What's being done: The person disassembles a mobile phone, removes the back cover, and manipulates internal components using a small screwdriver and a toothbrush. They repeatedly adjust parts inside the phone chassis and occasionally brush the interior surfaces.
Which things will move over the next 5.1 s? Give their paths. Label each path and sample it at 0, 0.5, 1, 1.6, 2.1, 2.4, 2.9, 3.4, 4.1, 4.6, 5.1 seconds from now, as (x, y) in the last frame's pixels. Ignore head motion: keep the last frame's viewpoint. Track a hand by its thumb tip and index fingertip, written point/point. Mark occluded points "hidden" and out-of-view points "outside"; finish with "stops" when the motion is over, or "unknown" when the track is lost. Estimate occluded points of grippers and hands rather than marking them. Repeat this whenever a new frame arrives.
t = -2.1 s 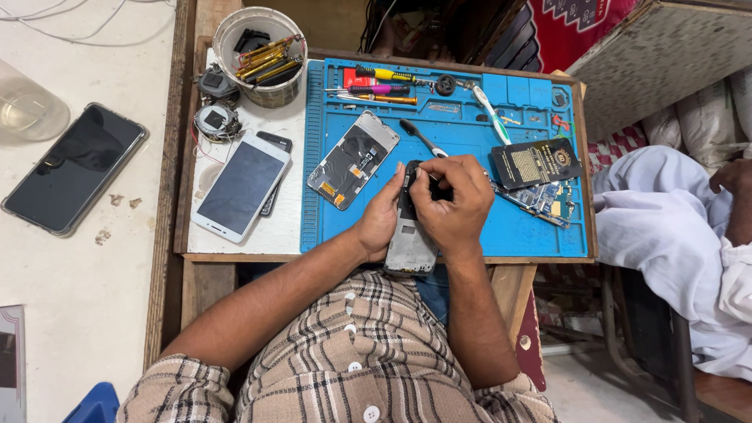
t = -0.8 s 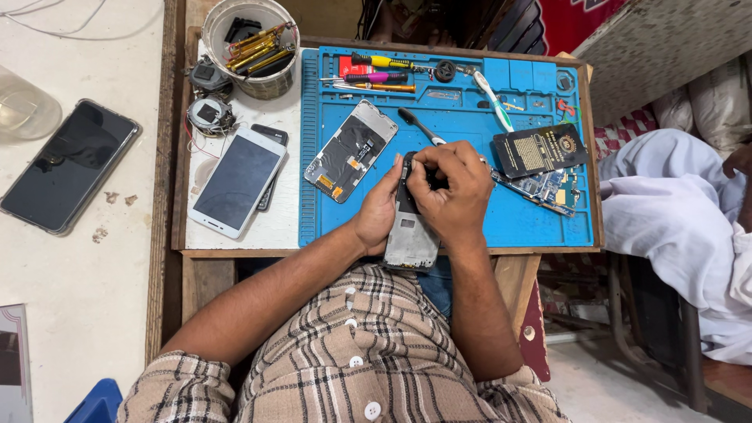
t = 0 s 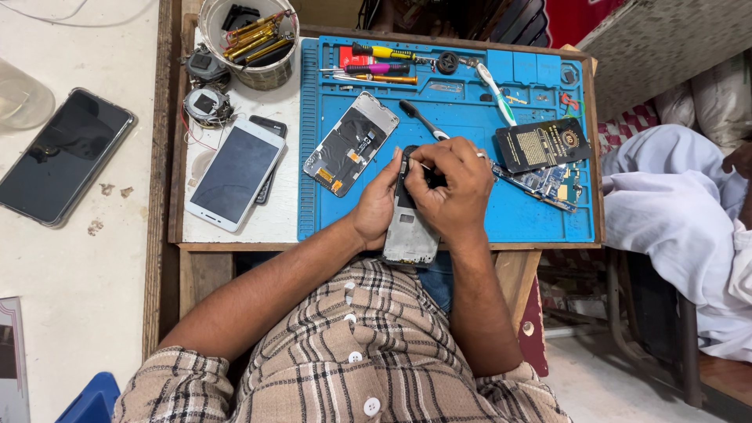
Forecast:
left hand: (396, 149)/(434, 167) (396, 151)/(440, 163) (396, 153)/(438, 164) (396, 153)/(439, 166) (392, 154)/(432, 166) (390, 151)/(431, 170) (388, 146)/(443, 162) (384, 144)/(453, 167) (396, 154)/(436, 168) (398, 153)/(437, 172) (400, 155)/(443, 176)
right hand: (413, 163)/(418, 157) (416, 155)/(422, 147) (415, 157)/(422, 152) (422, 157)/(429, 152) (407, 164)/(412, 157) (408, 168)/(411, 158) (445, 151)/(452, 139) (479, 147)/(477, 140) (424, 160)/(428, 146) (416, 168)/(419, 162) (422, 163)/(428, 157)

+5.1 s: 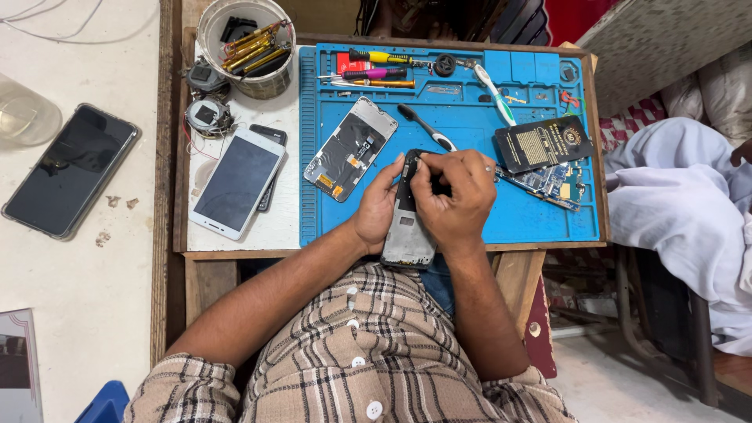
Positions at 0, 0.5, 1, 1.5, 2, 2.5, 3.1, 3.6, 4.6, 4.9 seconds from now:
left hand: (398, 157)/(442, 177) (395, 153)/(440, 170) (393, 149)/(455, 167) (390, 150)/(454, 169) (388, 152)/(445, 169) (387, 160)/(431, 163) (387, 160)/(436, 164) (384, 160)/(432, 161) (387, 163)/(428, 165) (392, 165)/(441, 164)
right hand: (419, 165)/(425, 158) (433, 166)/(438, 160) (504, 148)/(508, 146) (481, 155)/(484, 151) (450, 160)/(455, 155) (445, 157)/(451, 162) (443, 160)/(451, 163) (445, 158)/(452, 159) stops

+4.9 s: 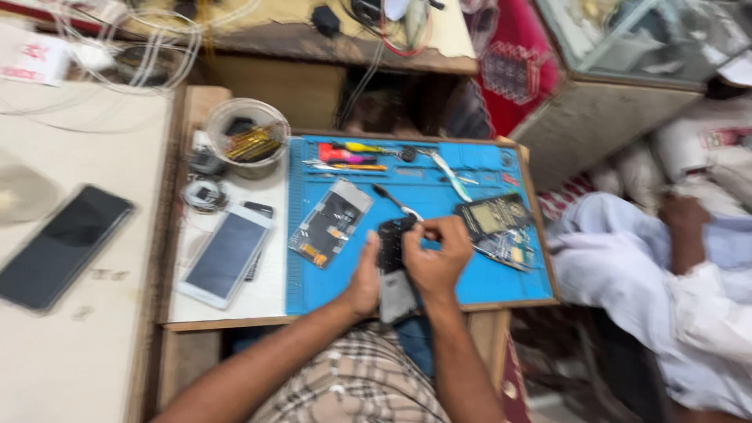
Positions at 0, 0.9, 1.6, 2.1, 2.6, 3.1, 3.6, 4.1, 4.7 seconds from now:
black and silver phone chassis: (397, 269) (377, 247) (379, 259) (390, 257) (380, 255) stops
green and white toothbrush: (455, 181) (455, 181) (447, 189) (431, 187) (396, 238) (408, 237) (408, 256) (405, 237) (424, 233)
left hand: (369, 232)/(412, 231) (341, 215)/(393, 209) (349, 217)/(402, 220) (365, 218)/(417, 226) (357, 217)/(397, 222) (354, 217)/(394, 222) (346, 214)/(396, 226) (351, 216)/(398, 225) (381, 238)/(398, 224)
right hand: (418, 223)/(423, 224) (429, 249)/(434, 245) (445, 192)/(454, 185) (431, 189)/(435, 178) (391, 245)/(393, 226) (399, 247)/(401, 232) (404, 259)/(400, 244) (405, 246)/(403, 228) (423, 237)/(422, 221)

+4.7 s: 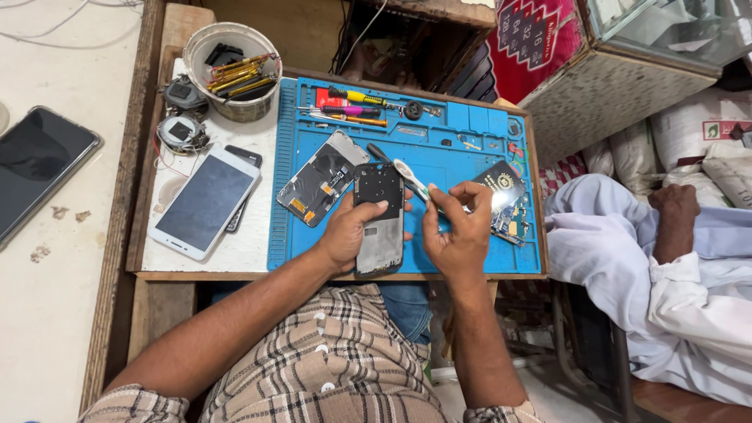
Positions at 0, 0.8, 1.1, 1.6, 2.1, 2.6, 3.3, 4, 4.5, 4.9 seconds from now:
black and silver phone chassis: (380, 220) (335, 154) (324, 152) (319, 153) (326, 156) (318, 142) (298, 154) (341, 161) (293, 141) (295, 128)
green and white toothbrush: (434, 199) (423, 214) (416, 227) (375, 260) (352, 177) (376, 170) (418, 238) (366, 175) (388, 220) (354, 237)
left hand: (384, 201)/(403, 187) (337, 142)/(352, 105) (323, 142)/(322, 92) (319, 146)/(311, 82) (260, 125)/(324, 80) (250, 98)/(322, 62) (187, 91)/(313, 56) (280, 118)/(352, 89) (217, 109)/(287, 66) (214, 112)/(300, 89)
right hand: (431, 203)/(432, 186) (416, 214)/(414, 197) (403, 232)/(405, 222) (371, 259)/(365, 244) (360, 190)/(352, 166) (381, 185)/(373, 161) (420, 240)/(416, 219) (374, 191)/(366, 160) (380, 239)/(370, 210) (364, 245)/(348, 220)

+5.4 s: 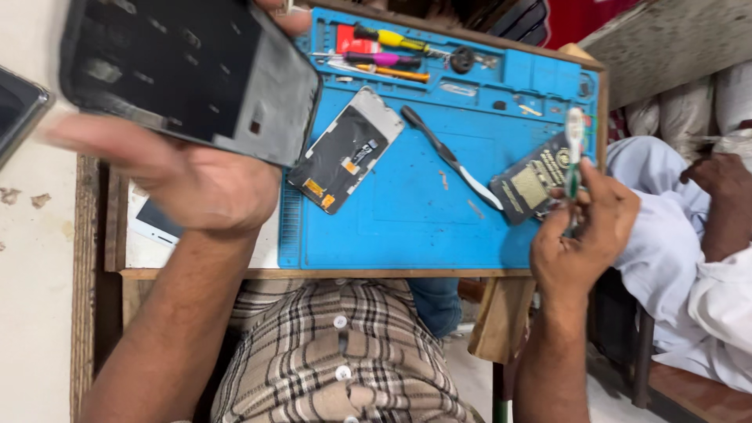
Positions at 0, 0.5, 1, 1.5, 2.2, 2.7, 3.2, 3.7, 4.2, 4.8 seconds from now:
black and silver phone chassis: (194, 76) (164, 40) (260, 79) (252, 91) (264, 122) (289, 134) (313, 145) (335, 155) (214, 116) (106, 139)
green and white toothbrush: (572, 176) (585, 182) (543, 185) (650, 202) (490, 225) (456, 261) (515, 197) (542, 176) (545, 172) (506, 168)
black and white toothbrush: (451, 160) (451, 160) (451, 160) (570, 133) (419, 180) (398, 200) (459, 134) (490, 128) (481, 123) (481, 123)
small metal blade: (476, 209) (476, 209) (476, 209) (476, 209) (476, 209) (476, 209) (476, 209) (476, 209) (476, 209) (460, 194)
left hand: (76, 176)/(182, 28) (82, 141)/(168, 22) (154, 124)/(228, 2) (172, 141)/(213, 27) (181, 143)/(256, 77) unknown
right hand: (569, 211)/(579, 172) (574, 216)/(573, 176) (500, 193)/(511, 173) (573, 200)/(582, 191) (452, 232)/(466, 217) (430, 259)/(445, 244) (477, 206)/(490, 192) (485, 184)/(515, 162) (520, 184)/(525, 160) (467, 207)/(467, 192)

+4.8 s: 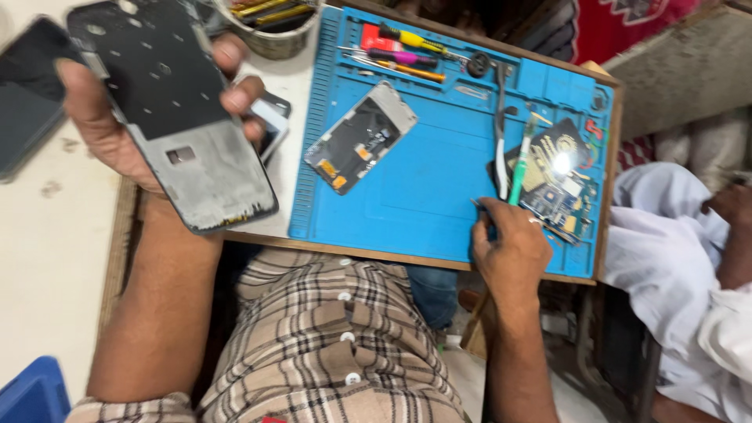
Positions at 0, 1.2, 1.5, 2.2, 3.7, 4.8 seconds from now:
black and silver phone chassis: (176, 118) (301, 129) (388, 191) (383, 189) (401, 208) (405, 212)
small metal blade: (477, 203) hidden hidden hidden (422, 145) (430, 151)
left hand: (67, 69)/(178, 32) (229, 74)/(313, 46) (355, 120)/(431, 116) (354, 121)/(430, 119) (397, 153)/(433, 168) (402, 153)/(439, 174)
right hand: (483, 214)/(484, 199) (489, 206)/(486, 183) (478, 193)/(475, 179) (463, 210)/(461, 197) (430, 163)/(436, 149) (437, 165)/(445, 158)

